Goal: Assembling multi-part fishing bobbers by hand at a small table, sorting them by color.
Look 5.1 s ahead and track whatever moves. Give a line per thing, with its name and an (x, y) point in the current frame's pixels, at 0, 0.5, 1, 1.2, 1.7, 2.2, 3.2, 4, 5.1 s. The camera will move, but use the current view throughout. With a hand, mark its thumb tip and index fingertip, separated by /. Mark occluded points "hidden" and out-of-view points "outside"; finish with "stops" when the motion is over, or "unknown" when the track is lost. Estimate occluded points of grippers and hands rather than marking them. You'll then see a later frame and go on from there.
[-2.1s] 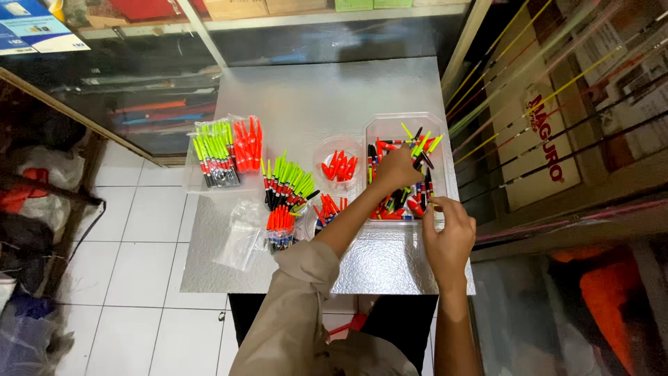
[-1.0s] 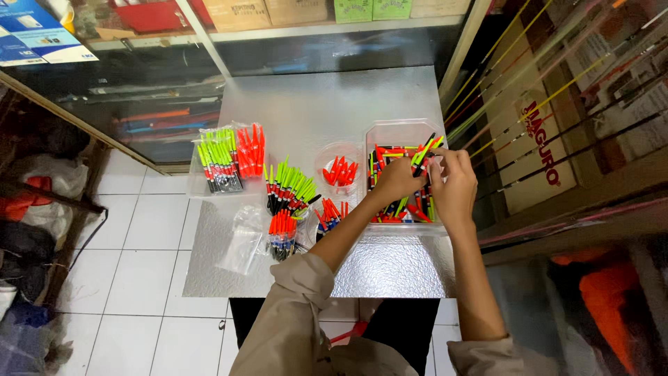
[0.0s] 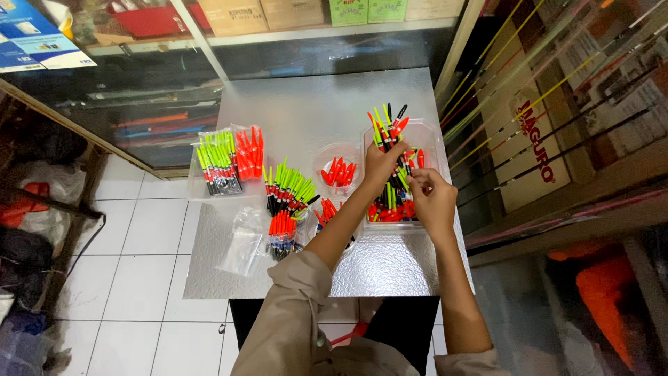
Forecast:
bunch of mixed green, black and orange bobbers: (389, 157) (395, 161) (385, 159) (387, 159) (390, 162) (369, 158) (298, 210) (235, 254) (224, 267)
orange-red bobber: (398, 128) (404, 134) (384, 127) (388, 126) (394, 128) (367, 126) (290, 174) (225, 219) (209, 231)
left hand: (408, 140)/(400, 144) (415, 150)/(413, 154) (397, 138)/(391, 143) (399, 136)/(391, 140) (400, 139)/(396, 142) (380, 138)/(373, 139) (300, 196)/(296, 194) (248, 229)/(242, 229) (222, 242)/(219, 241)
right hand: (409, 178)/(411, 174) (428, 171)/(421, 173) (421, 195)/(410, 170) (427, 200)/(410, 171) (408, 194)/(407, 181) (421, 178)/(422, 162) (322, 227)/(324, 211) (261, 260)/(258, 232) (279, 201)/(271, 185)

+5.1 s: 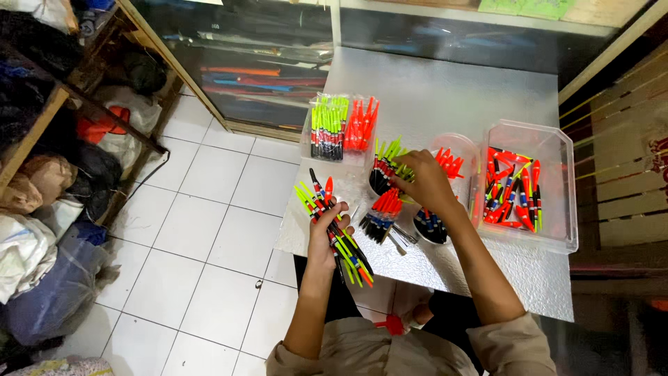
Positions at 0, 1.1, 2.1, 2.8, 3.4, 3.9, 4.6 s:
bunch of mixed green, black and orange bobbers: (336, 230) (386, 239) (385, 242) (383, 252) (370, 255) (382, 256) (381, 257)
orange-red bobber: (328, 192) (430, 181) hidden hidden hidden hidden hidden
green-tipped black bobber: hidden hidden hidden hidden hidden (417, 200) (437, 188)
left hand: (340, 206)/(334, 204) (406, 221)/(404, 216) (405, 224)/(403, 217) (406, 233)/(405, 228) (387, 230)/(386, 226) (401, 237)/(404, 231) (400, 237)/(403, 230)
right hand: (396, 179)/(392, 161) (428, 193)/(422, 174) (462, 156)/(468, 147) (419, 187)/(430, 154) (455, 211)/(442, 211) (428, 212)/(420, 201) (441, 166)/(431, 159)

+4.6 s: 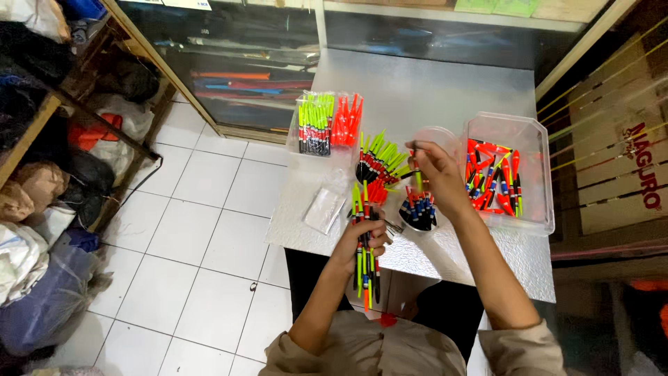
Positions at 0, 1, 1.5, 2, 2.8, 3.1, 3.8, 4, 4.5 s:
bunch of mixed green, black and orange bobbers: (365, 242) (347, 236) (346, 217) (328, 206) (325, 222) (325, 225) (343, 216) (354, 218) (368, 224)
green-tipped black bobber: hidden hidden (365, 232) (391, 216) (394, 147) (383, 160) hidden hidden hidden
left hand: (383, 222)/(387, 215) (356, 207)/(354, 203) (347, 187)/(344, 186) (322, 177)/(319, 175) (319, 192)/(316, 192) (321, 195)/(318, 194) (337, 186)/(335, 186) (356, 185)/(355, 194) (388, 212)/(383, 212)
right hand: (419, 152)/(410, 146) (406, 166)/(402, 159) (377, 248)/(374, 234) (408, 252)/(405, 230) (384, 154)/(395, 136) (378, 156)/(379, 150) (359, 221)/(360, 214) (358, 222)/(359, 211) (369, 191)/(369, 185)

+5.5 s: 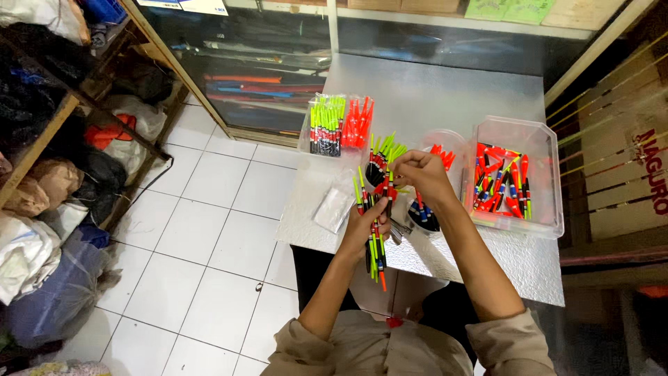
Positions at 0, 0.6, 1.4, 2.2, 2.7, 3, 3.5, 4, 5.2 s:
bunch of mixed green, black and orange bobbers: (371, 230) (343, 225) (376, 240) (364, 236) (376, 236) (379, 236) (370, 239) (367, 217) (388, 209)
green-tipped black bobber: (390, 183) (392, 154) hidden hidden hidden hidden hidden hidden hidden
green-tipped black bobber: hidden hidden (372, 191) (398, 158) hidden hidden hidden hidden hidden
green-tipped black bobber: hidden hidden hidden hidden (371, 194) (377, 195) (401, 153) hidden hidden
left hand: (387, 197)/(382, 208) (345, 188)/(347, 195) (399, 207)/(400, 208) (384, 207)/(384, 203) (401, 205)/(400, 204) (409, 209)/(406, 204) (391, 204)/(388, 204) (371, 181)/(368, 185) (392, 177)/(391, 180)
right hand: (392, 169)/(394, 165) (401, 147)/(405, 129) (374, 174)/(370, 167) (402, 147)/(406, 138) (373, 174)/(369, 168) (377, 181)/(375, 171) (419, 133)/(423, 124) (408, 147)/(415, 135) (403, 218)/(404, 213)

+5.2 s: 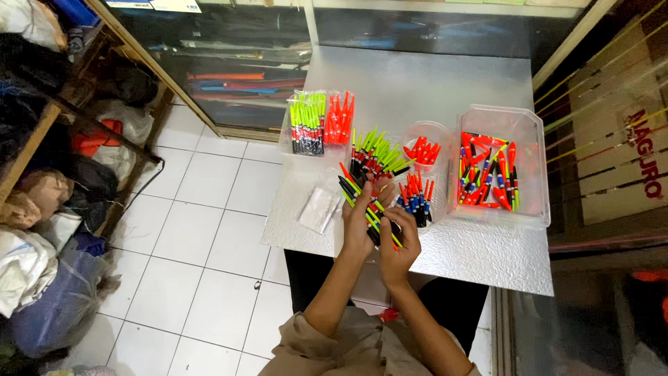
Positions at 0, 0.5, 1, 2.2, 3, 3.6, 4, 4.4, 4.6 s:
bunch of mixed green, black and orange bobbers: (369, 209) (365, 211) (335, 216) (359, 212) (344, 217) (342, 212) (357, 214) (343, 217) (344, 218)
green-tipped black bobber: hidden hidden hidden (371, 213) (400, 164) hidden hidden hidden hidden
green-tipped black bobber: hidden hidden hidden hidden hidden hidden (367, 214) (409, 172) (402, 157)
left hand: (372, 177)/(372, 179) (361, 185)/(364, 183) (325, 187)/(329, 187) (355, 184)/(361, 182) (337, 186)/(342, 191) (331, 184)/(340, 191) (354, 184)/(365, 186) (329, 186)/(337, 198) (330, 187)/(336, 199)
right hand: (386, 218)/(386, 213) (386, 219)/(392, 216) (432, 170)/(450, 158) (378, 222)/(374, 219) (421, 151)/(423, 149) (378, 196)/(378, 184) (369, 218)/(366, 207) (411, 180)/(433, 137) (402, 157)/(427, 131)

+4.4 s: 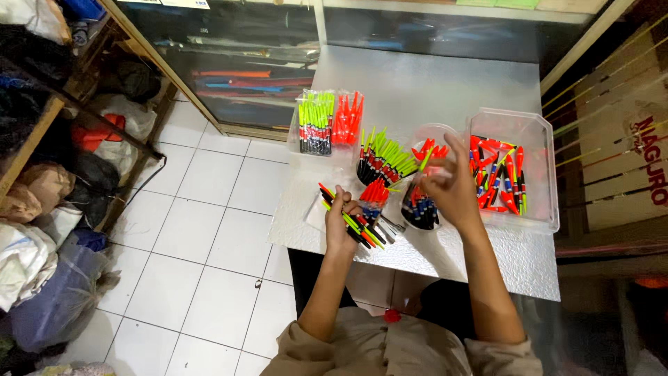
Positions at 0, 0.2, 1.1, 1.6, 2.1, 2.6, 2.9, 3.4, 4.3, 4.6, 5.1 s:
bunch of mixed green, black and orange bobbers: (351, 217) (352, 218) (352, 213) (354, 213) (358, 218) (340, 217) (328, 224) (331, 222) (344, 212) (347, 210) (336, 220)
green-tipped black bobber: (420, 173) (412, 158) hidden hidden hidden hidden hidden hidden hidden hidden hidden
pair of green-tipped black bobbers: hidden hidden hidden (366, 212) (370, 213) (377, 203) (383, 152) (375, 152) hidden hidden hidden
left hand: (338, 186)/(346, 198) (339, 187)/(344, 199) (340, 184)/(347, 188) (340, 183)/(349, 185) (351, 189)/(363, 184) (326, 183)/(342, 178) (316, 194)/(328, 189) (319, 192)/(332, 189) (336, 185)/(343, 183) (342, 181)/(351, 184) (330, 192)/(336, 196)
right hand: (421, 181)/(445, 139) (413, 159)/(439, 133) (372, 222)/(371, 216) (379, 229)/(372, 210) (376, 225)/(371, 216) (378, 219)/(377, 203) (387, 161)/(386, 145) (371, 159)/(378, 146) (361, 214)/(360, 210) (374, 218)/(373, 206) (399, 154)/(396, 155)

